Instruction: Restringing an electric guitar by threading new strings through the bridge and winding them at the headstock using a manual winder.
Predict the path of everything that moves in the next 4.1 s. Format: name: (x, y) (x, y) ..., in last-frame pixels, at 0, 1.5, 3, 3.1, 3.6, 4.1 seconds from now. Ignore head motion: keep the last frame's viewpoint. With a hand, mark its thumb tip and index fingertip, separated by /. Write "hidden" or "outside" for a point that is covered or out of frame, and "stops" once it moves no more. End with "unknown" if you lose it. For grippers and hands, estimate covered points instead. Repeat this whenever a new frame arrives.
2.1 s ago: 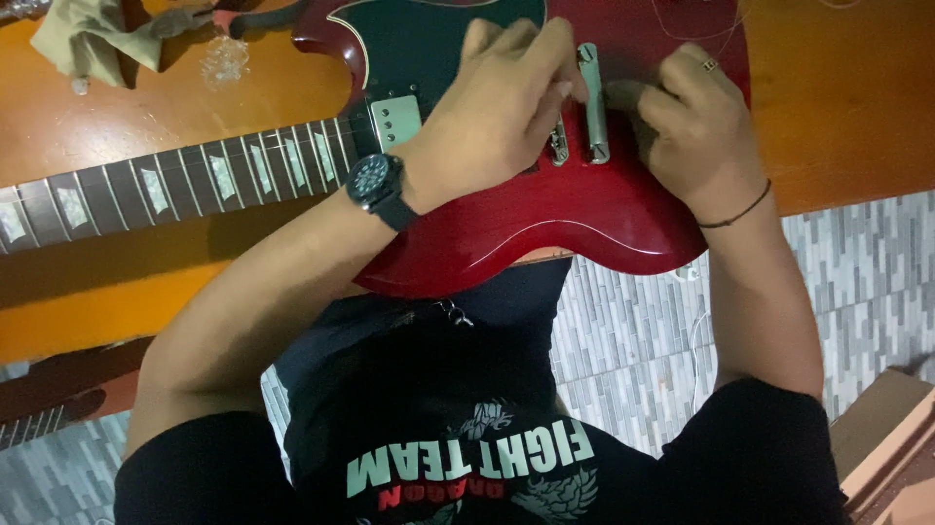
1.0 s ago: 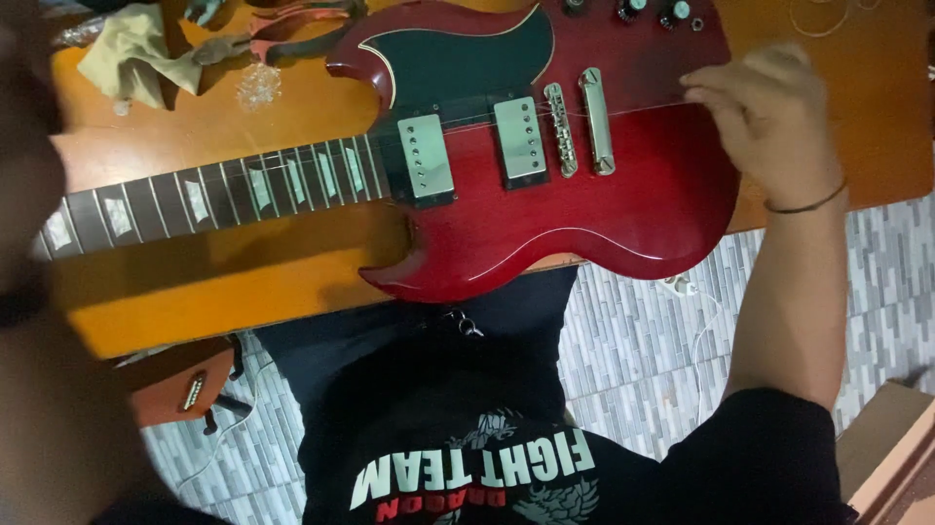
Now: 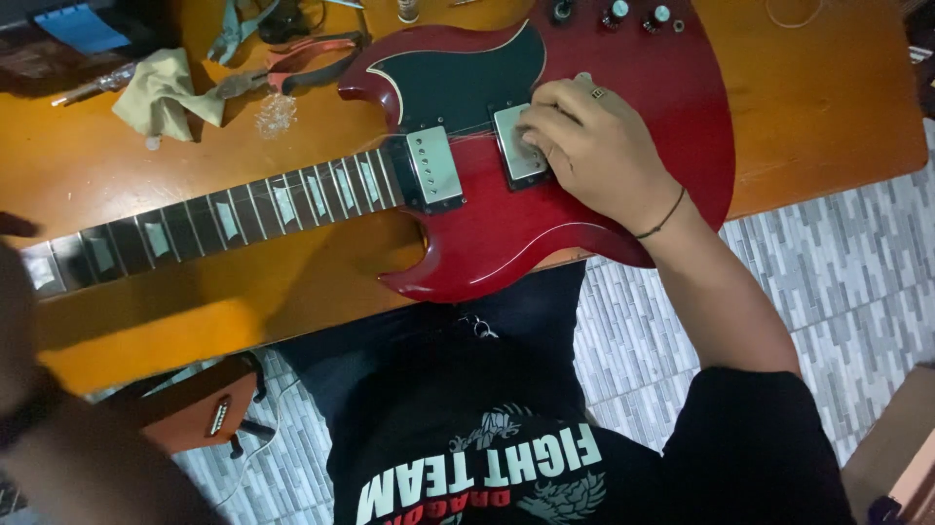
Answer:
thin metal guitar string: (453, 137) (468, 85) (345, 145) (310, 157) (152, 230) outside
right hand: (534, 128)/(526, 122) (616, 116)/(608, 112) (582, 124)/(569, 115) (558, 126)/(549, 120) (279, 204)/(281, 199) outside

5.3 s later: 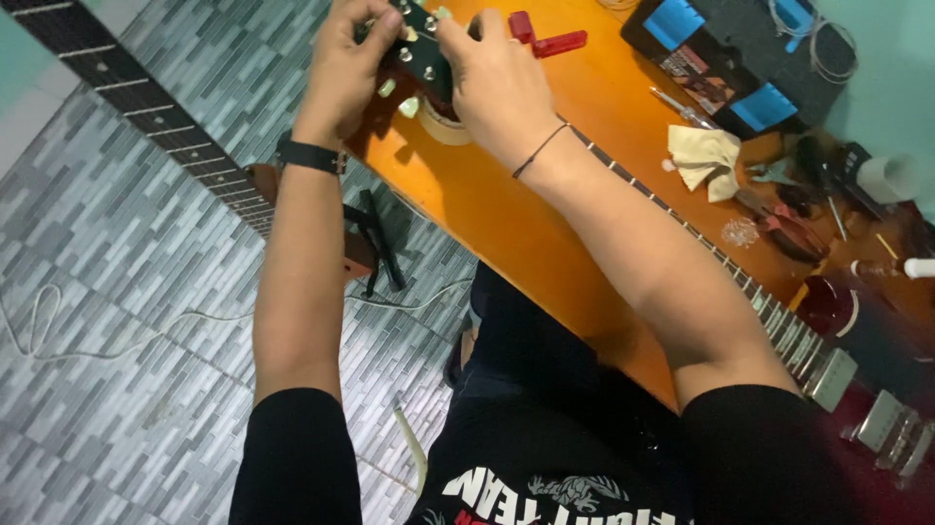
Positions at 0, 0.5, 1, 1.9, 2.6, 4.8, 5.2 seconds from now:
thin metal guitar string: (577, 134) (641, 197) (695, 246) (671, 230) (707, 254) (734, 261) (728, 263)
left hand: (396, 19)/(396, 30) (460, 81)/(459, 96) (510, 132)/(510, 138) (506, 124)/(495, 113) (507, 133)/(506, 126) unknown
right hand: (452, 57)/(449, 41) (524, 128)/(517, 111) (568, 169)/(569, 165) (523, 168)/(527, 176) (530, 121)/(532, 127) (569, 151)/(550, 151) (563, 154)/(547, 146)

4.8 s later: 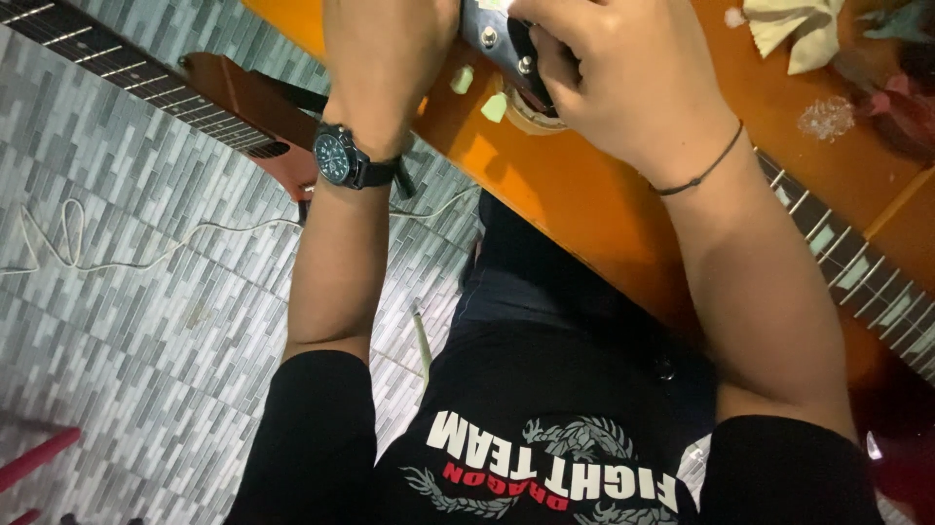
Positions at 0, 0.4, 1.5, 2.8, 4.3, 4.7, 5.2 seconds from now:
thin metal guitar string: (789, 187) (781, 188) (782, 183) (781, 182) (663, 105) (666, 100) (666, 113)
right hand: (558, 16)/(528, 17) (549, 22)/(523, 9) (548, 27)/(521, 16) (540, 5)/outside outside outside outside

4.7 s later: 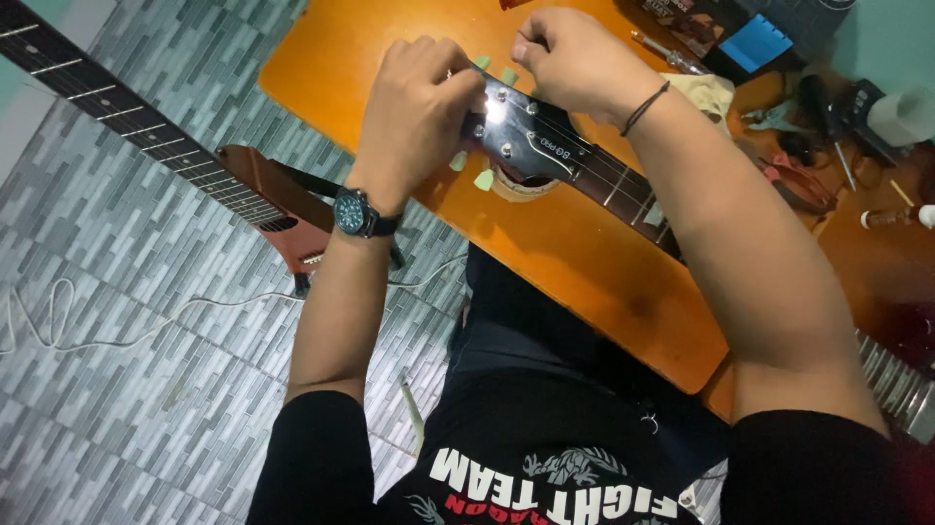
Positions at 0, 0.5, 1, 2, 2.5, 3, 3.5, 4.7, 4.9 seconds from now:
left hand: (483, 86)/(473, 94) (553, 130)/(556, 141) (499, 114)/(493, 126) (526, 104)/(503, 98) (570, 139)/(569, 131) (572, 118)/(569, 137) (492, 85)/(468, 47) (470, 63)/(461, 67) (472, 61)/(458, 62)
right hand: (516, 45)/(526, 63) (495, 31)/(497, 49) (512, 45)/(492, 55) (512, 38)/(507, 44) (505, 36)/(503, 45) (508, 40)/(503, 47) (508, 34)/(507, 44) (481, 20)/(473, 26) (484, 38)/(476, 30)

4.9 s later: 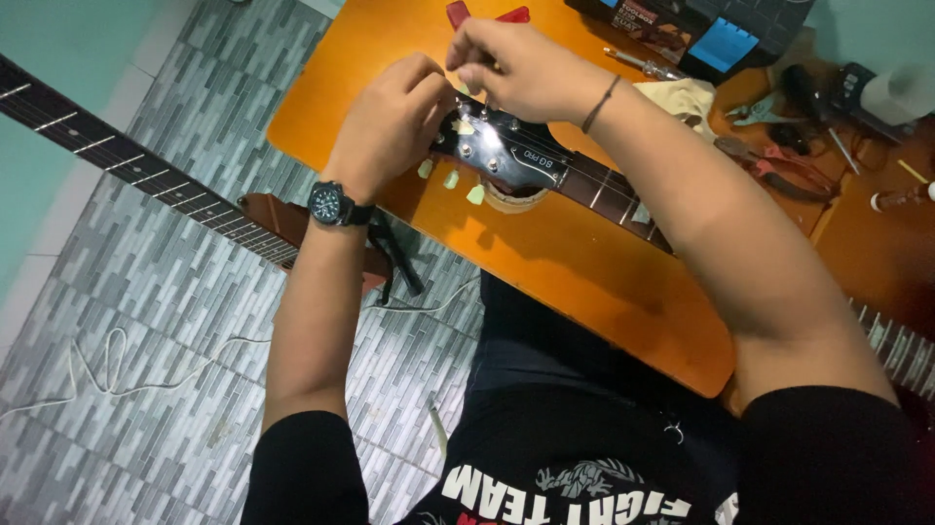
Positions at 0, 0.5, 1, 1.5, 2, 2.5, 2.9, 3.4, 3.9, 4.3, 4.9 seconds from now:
red plastic string winder: (497, 19) (497, 19) (497, 19) (497, 19) (497, 19) (497, 19) (497, 19) (497, 19) (497, 19) (479, 28) outside
left hand: (453, 97)/(440, 100) (453, 105)/(440, 112) (450, 108)/(439, 111) (454, 105)/(440, 106) (471, 123)/(461, 116) (460, 112)/(450, 90) (460, 111)/(461, 102) (461, 107)/(456, 105) (454, 103)/(455, 102) (447, 101)/(447, 102) (436, 89)/(434, 95)
right hand: (463, 76)/(455, 70) (468, 88)/(466, 73) (461, 89)/(463, 77) (463, 71)/(466, 76) (464, 72)/(467, 74) (466, 57)/(473, 60) (470, 58)/(474, 65) (463, 62)/(466, 68) (538, 2)/(547, 8) (502, 43)/(498, 33) (500, 51)/(489, 45)

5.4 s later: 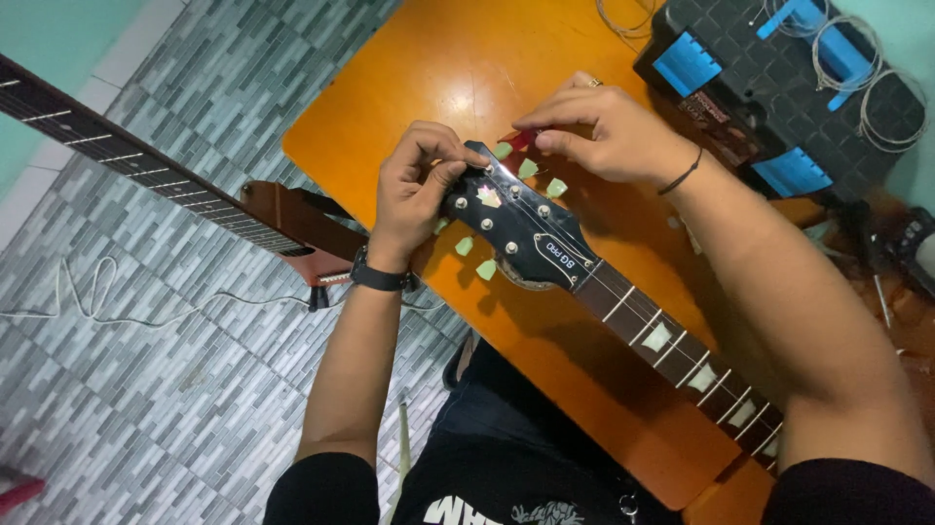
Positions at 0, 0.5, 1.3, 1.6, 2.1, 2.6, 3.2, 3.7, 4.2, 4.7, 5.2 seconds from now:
red plastic string winder: (526, 141) (506, 143) (513, 155) (516, 150) (508, 140) (509, 146) (514, 150) (524, 151) (514, 131) (479, 131) (513, 147)
left hand: (459, 160)/(456, 162) (460, 158)/(467, 162) (462, 155)/(470, 161) (461, 154)/(469, 161) (461, 156)/(464, 161) (461, 156)/(463, 159) (463, 155)/(467, 161) (455, 150)/(465, 150) (456, 149)/(458, 149) (450, 141)/(452, 150) (447, 141)/(450, 152)
right hand: (538, 142)/(520, 127) (536, 138)/(519, 121) (549, 147)/(520, 143) (534, 153)/(522, 128) (528, 120)/(515, 120) (519, 120)/(506, 116) (534, 134)/(521, 134) (583, 136)/(541, 144) (538, 108)/(510, 112) (505, 112)/(497, 114) (537, 142)/(523, 138)

